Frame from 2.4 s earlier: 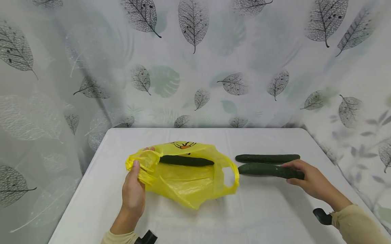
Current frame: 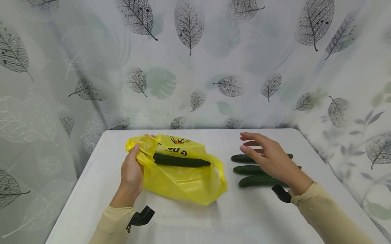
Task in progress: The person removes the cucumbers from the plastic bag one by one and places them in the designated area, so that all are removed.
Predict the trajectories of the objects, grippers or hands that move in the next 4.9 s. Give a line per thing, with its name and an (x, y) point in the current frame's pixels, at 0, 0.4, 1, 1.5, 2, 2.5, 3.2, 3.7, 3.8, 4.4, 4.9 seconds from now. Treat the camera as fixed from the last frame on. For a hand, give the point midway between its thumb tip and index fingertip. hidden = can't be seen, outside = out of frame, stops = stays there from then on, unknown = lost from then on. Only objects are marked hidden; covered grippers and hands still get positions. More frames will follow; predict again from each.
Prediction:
thick green cucumber: (178, 161) (178, 162) (169, 161) (170, 161) (175, 162) (175, 162) (176, 162) (179, 161) (179, 161) (179, 163) (179, 166)
left hand: (143, 139) (145, 141) (143, 140) (148, 139) (152, 138) (152, 139) (151, 140) (144, 139) (142, 142) (132, 145) (145, 148)
right hand: (242, 143) (193, 144) (164, 153) (172, 161) (177, 162) (180, 162) (184, 162) (188, 162) (188, 162) (185, 163) (185, 167)

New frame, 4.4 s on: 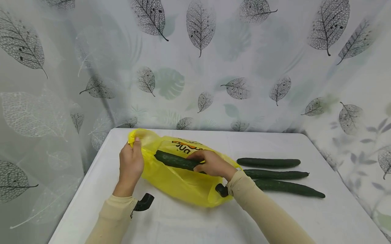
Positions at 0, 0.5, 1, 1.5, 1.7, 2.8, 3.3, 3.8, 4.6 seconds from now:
yellow plastic bag: (183, 173) (186, 177) (189, 180) (194, 183) (193, 182) (184, 180) (180, 179) (174, 171) (175, 169)
thick green cucumber: (185, 163) (186, 167) (189, 169) (190, 171) (188, 170) (177, 168) (171, 169) (194, 163) (264, 186)
left hand: (141, 144) (153, 148) (161, 152) (152, 153) (148, 150) (141, 158) (134, 158) (130, 154) (128, 152)
right hand: (192, 164) (192, 168) (195, 169) (197, 171) (199, 171) (198, 171) (197, 172) (219, 169) (280, 190)

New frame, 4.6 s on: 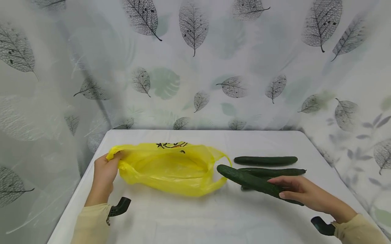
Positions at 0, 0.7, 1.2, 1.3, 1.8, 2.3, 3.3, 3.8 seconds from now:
thick green cucumber: (260, 184) (274, 194) (276, 198) stops
left hand: (123, 153) (120, 153) (120, 154) (120, 155) (122, 154) (126, 154) (132, 145) (134, 133)
right hand: (276, 187) (296, 197) (293, 200) (293, 200) (293, 198) (293, 198) (287, 193) (271, 176)

